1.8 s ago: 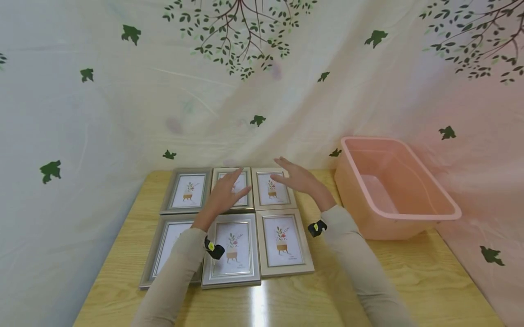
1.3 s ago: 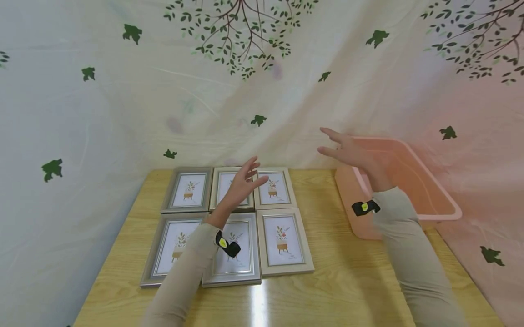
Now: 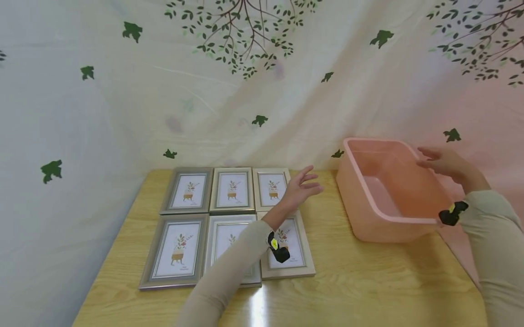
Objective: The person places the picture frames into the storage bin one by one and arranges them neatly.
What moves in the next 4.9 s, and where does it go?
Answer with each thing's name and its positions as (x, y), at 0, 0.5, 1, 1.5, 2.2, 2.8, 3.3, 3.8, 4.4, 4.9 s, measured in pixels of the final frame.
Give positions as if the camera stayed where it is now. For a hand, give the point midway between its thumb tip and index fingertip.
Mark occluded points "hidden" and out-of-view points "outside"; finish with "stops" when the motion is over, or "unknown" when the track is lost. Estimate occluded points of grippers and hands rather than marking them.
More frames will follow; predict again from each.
pink plastic storage bin: (394, 190) (394, 190) (380, 191) (365, 191) (349, 192) (346, 193) stops
left hand: (319, 177) (333, 182) (337, 180) (326, 175) (309, 176) (305, 179) (305, 179) (302, 179) (239, 167) (186, 175)
right hand: (415, 154) (422, 162) (408, 167) (390, 169) (376, 172) stops

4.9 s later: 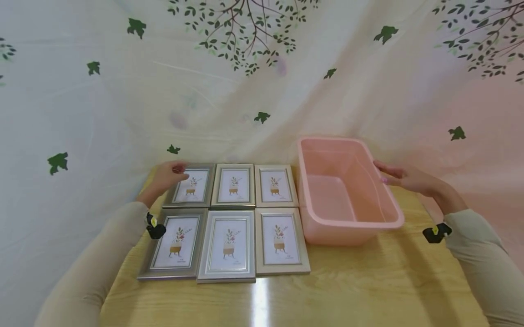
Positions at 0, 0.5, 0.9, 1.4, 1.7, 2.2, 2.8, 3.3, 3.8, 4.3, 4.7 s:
small grey picture frame: (192, 185) (192, 185) (192, 185) (192, 185) (191, 184) (191, 184) (191, 182) (190, 179) (191, 175) stops
left hand: (189, 171) (175, 175) (174, 182) (174, 183) (175, 181) (174, 176) (174, 173) (173, 168) (171, 167) (174, 164) (175, 162)

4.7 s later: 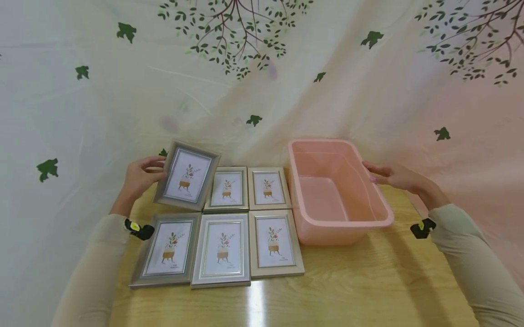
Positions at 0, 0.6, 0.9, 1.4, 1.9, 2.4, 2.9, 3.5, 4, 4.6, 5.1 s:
small grey picture frame: (187, 176) (201, 161) (217, 153) (245, 135) (279, 117) (312, 114) (330, 124) (333, 133) (331, 143) (330, 149) (332, 149)
left hand: (167, 165) (178, 152) (193, 145) (219, 125) (253, 109) (287, 106) (310, 116) (317, 124) (319, 133) (319, 137) (320, 139)

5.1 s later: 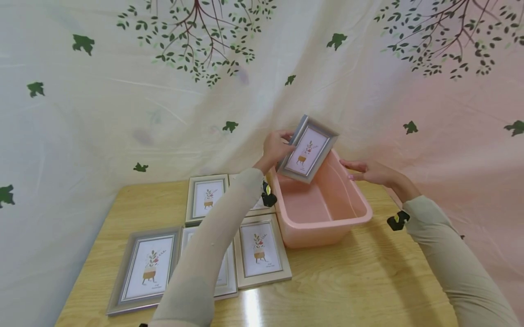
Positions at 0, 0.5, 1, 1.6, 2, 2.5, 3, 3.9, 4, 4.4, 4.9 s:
small grey picture frame: (307, 150) (304, 157) (300, 163) (295, 166) stops
left hand: (295, 141) (292, 146) (292, 139) (281, 145) (278, 145) (280, 143) (280, 142) (265, 143) (260, 146) (237, 162) (205, 180)

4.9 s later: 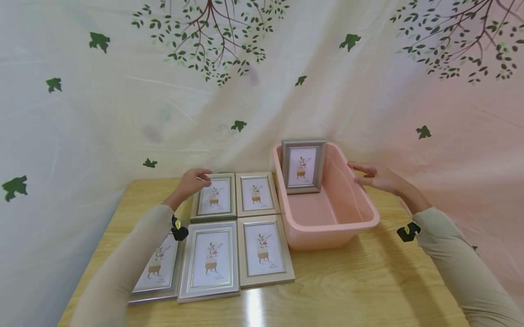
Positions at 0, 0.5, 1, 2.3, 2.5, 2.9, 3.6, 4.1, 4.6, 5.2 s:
small cream-gold picture frame: (215, 196) (215, 196) (215, 196) (214, 194) (215, 195) (215, 194) (215, 194) (213, 191) (209, 188) (206, 188)
left hand: (212, 178) (192, 190) (196, 192) (199, 191) (200, 190) (200, 187) (199, 186) (196, 183) (192, 179) (189, 178)

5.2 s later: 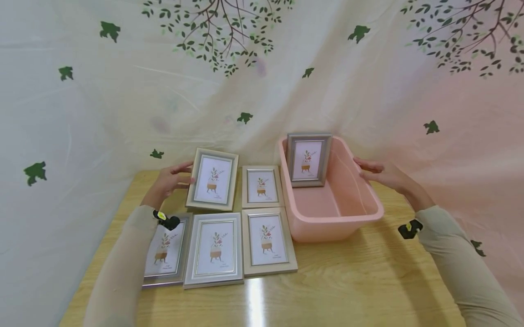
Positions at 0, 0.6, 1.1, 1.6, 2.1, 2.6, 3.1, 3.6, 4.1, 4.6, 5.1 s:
small cream-gold picture frame: (213, 180) (214, 178) (214, 174) (218, 165) (231, 150) (247, 136) (265, 124) (286, 120) (309, 123) (325, 130) (326, 138)
left hand: (195, 171) (195, 168) (195, 164) (198, 155) (211, 138) (226, 123) (243, 112) (263, 108) (288, 110) (308, 119) (312, 127)

